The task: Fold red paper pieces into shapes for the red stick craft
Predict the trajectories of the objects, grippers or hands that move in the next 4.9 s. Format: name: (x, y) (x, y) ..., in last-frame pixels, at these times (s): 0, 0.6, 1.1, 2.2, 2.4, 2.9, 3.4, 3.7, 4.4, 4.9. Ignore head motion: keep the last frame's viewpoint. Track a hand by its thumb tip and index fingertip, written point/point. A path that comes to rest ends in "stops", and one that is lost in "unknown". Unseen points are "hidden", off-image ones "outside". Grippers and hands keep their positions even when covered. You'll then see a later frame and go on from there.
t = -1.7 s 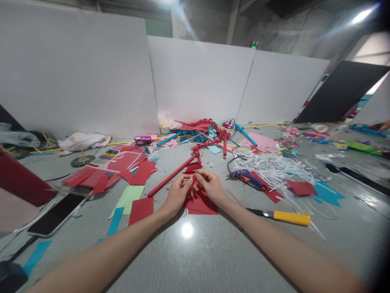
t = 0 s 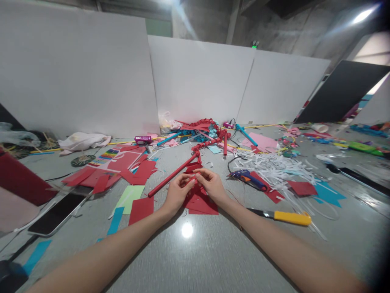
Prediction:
right hand: (197, 175)/(194, 173) (196, 175)/(194, 172) (195, 176)/(194, 174) (196, 176)/(194, 181) stops

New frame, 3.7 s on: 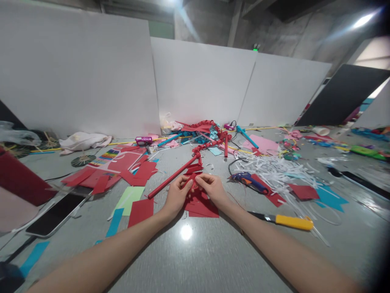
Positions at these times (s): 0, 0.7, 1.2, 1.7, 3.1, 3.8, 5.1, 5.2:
folded red paper piece: (194, 183) (194, 183) (194, 183) (192, 185) (191, 194) stops

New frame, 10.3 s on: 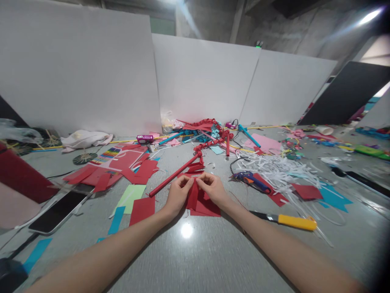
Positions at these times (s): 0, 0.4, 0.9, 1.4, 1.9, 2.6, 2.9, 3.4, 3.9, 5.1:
folded red paper piece: (193, 194) (193, 194) (193, 194) (194, 194) (194, 192) (192, 184) (190, 182) (188, 182) (194, 187) (195, 182)
left hand: (194, 179)/(195, 184) (194, 180)/(195, 184) (195, 179)/(195, 184) (196, 180)/(196, 183) (198, 182)/(198, 187) (194, 178)/(192, 179) (188, 175)/(186, 176) (187, 173)/(189, 180) (196, 180)/(199, 184) (197, 180)/(197, 188)

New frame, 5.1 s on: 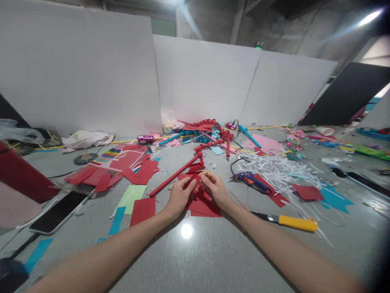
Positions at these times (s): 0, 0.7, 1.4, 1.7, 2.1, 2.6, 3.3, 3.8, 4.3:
folded red paper piece: (195, 182) (195, 182) (196, 183) (196, 183) (195, 186) (195, 190) (194, 194) stops
left hand: (197, 180)/(197, 189) (198, 180)/(197, 191) (197, 181)/(197, 191) (197, 181)/(196, 190) (195, 180)/(196, 184) (195, 181)/(196, 181) (196, 180)/(198, 182) stops
right hand: (202, 176)/(202, 181) (200, 178)/(198, 180) (198, 179)/(199, 180) stops

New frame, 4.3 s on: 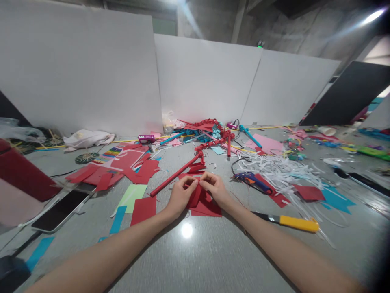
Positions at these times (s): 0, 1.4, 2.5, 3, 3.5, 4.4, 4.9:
folded red paper piece: (196, 193) (195, 193) (196, 192) (196, 192) (199, 180) (196, 180) (195, 175)
left hand: (198, 180)/(199, 183) (196, 179)/(197, 187) (199, 182)/(200, 187) (200, 182)/(200, 188) (199, 181)/(192, 175) (189, 176)/(186, 175) (191, 177)/(189, 175)
right hand: (199, 181)/(203, 185) (198, 183)/(202, 187) (202, 175)/(203, 184) (199, 178)/(204, 187) (210, 169)/(209, 178) (205, 173)/(204, 174) (206, 172)/(204, 170)

